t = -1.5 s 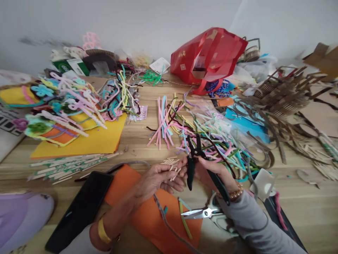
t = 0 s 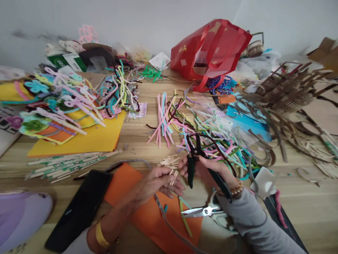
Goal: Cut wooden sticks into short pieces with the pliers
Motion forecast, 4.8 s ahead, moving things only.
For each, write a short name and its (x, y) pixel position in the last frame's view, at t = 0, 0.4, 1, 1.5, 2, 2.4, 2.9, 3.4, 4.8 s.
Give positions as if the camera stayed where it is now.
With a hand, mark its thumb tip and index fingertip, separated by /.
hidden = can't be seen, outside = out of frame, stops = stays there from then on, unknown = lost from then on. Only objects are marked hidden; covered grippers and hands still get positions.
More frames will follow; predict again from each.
green-handled pliers: (199, 157) (201, 155) (206, 156) (201, 163) (201, 163) (201, 164) (202, 162) (203, 161) (197, 167)
small bunch of cut wooden sticks: (173, 176) (169, 167) (171, 161) (167, 161) (167, 161) (167, 161) hidden hidden hidden
short wooden stick piece: hidden hidden hidden hidden hidden hidden (156, 160) (165, 154) hidden
left hand: (181, 177)/(180, 183) (174, 171)/(172, 179) (165, 160)/(171, 159) (153, 159)/(156, 160) (80, 172)/(83, 176) (91, 162)/(94, 165) (158, 161)/(156, 162) (165, 151)/(169, 153) (192, 166)/(191, 173)
right hand: (199, 158)/(184, 161) (203, 157)/(190, 163) (207, 157)/(195, 161) (202, 166)/(189, 166) (203, 168)/(188, 166) (203, 167)/(188, 165) (202, 167)/(190, 166) (203, 166)/(192, 168) (190, 166)/(179, 163)

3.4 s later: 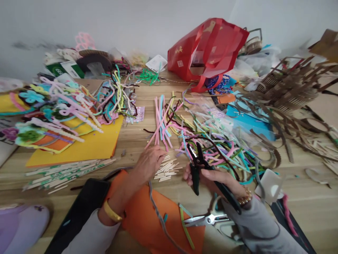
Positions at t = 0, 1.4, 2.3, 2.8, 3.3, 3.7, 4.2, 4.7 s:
green-handled pliers: (202, 168) (196, 174) (201, 153) (231, 141) (236, 137) (228, 141) stops
left hand: (163, 156)/(168, 158) (191, 173)/(191, 180) (176, 157)/(179, 155) (179, 176)/(178, 161) (176, 171)/(177, 174) (179, 160)/(183, 164) (187, 153)/(189, 155) (190, 149)/(195, 150)
right hand: (202, 173)/(191, 175) (189, 174)/(177, 170) (230, 161)/(185, 164) (265, 152)/(207, 143) (269, 144)/(214, 138) (258, 146)/(208, 142) (255, 146)/(208, 142) (255, 148)/(208, 143)

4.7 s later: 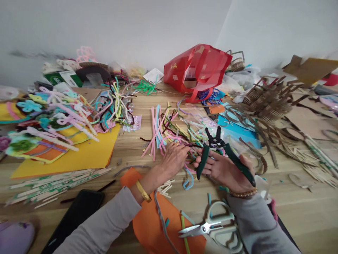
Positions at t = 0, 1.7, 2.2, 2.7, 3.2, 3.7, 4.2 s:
green-handled pliers: (217, 149) (208, 160) (230, 212) (223, 202) (217, 193) (234, 192) (215, 185)
orange sheet: (160, 220) (145, 219) (143, 228) (142, 228) (142, 225) (143, 226) (146, 224)
scissors: (205, 228) (205, 228) (206, 220) (201, 220) (196, 220) (200, 217) (197, 211)
long gray pipe cleaner: (158, 209) (164, 213) (167, 209) (167, 208) (165, 209) (167, 213) (167, 210)
left hand: (185, 157)/(190, 158) (172, 236)/(175, 210) (169, 226)/(168, 205) (167, 222)/(172, 205) (158, 224)/(177, 210) (153, 224)/(180, 211) (152, 226)/(180, 212)
right hand: (241, 156)/(201, 151) (237, 172)/(193, 166) (283, 237)/(221, 205) unknown

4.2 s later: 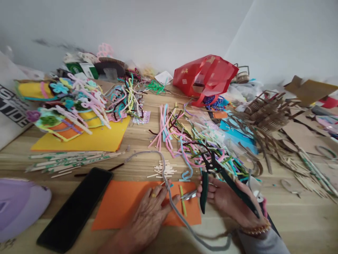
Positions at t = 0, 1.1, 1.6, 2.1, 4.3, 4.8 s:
green-handled pliers: (215, 172) (190, 161) stops
orange sheet: (148, 205) (159, 201) stops
long gray pipe cleaner: (170, 192) (163, 187) stops
left hand: (153, 208)/(179, 198) (148, 189)/(159, 183) (155, 185)/(155, 187) unknown
right hand: (233, 180)/(205, 181) (206, 165)/(180, 169) stops

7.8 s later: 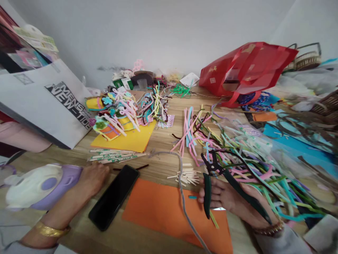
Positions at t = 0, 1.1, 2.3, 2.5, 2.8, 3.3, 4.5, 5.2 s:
green-handled pliers: (217, 175) (217, 175) (217, 174) (218, 173) (233, 164) (232, 162) (232, 163) (237, 165)
few short wooden stick pieces: hidden (194, 171) (192, 166) (189, 166) hidden hidden hidden hidden
pair of short wooden sticks: hidden hidden hidden hidden hidden hidden (197, 162) (206, 174)
left hand: (101, 171)/(107, 176) (196, 173)/(200, 174) (187, 166)/(195, 164) (185, 162)/(192, 162) (189, 166)/(191, 173) (190, 168)/(191, 172) (198, 167)/(194, 169) (208, 180)/(201, 181)
right hand: (238, 182)/(203, 182) (238, 183)/(205, 181) (239, 182)/(205, 181) (242, 181)/(207, 182) (262, 168)/(216, 170) (255, 165)/(217, 167) (256, 168)/(218, 168) (262, 174)/(219, 169)

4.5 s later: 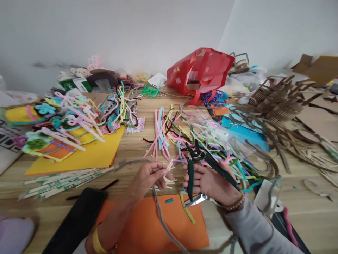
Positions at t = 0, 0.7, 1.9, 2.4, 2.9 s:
pair of short wooden sticks: (170, 166) (179, 176) stops
left hand: (170, 171)/(167, 173) (181, 182)/(175, 184) (181, 184)/(185, 189) (182, 183)/(181, 193) (180, 182)/(181, 191)
right hand: (217, 160)/(188, 168) (221, 166)/(188, 169) (219, 167)/(188, 170) stops

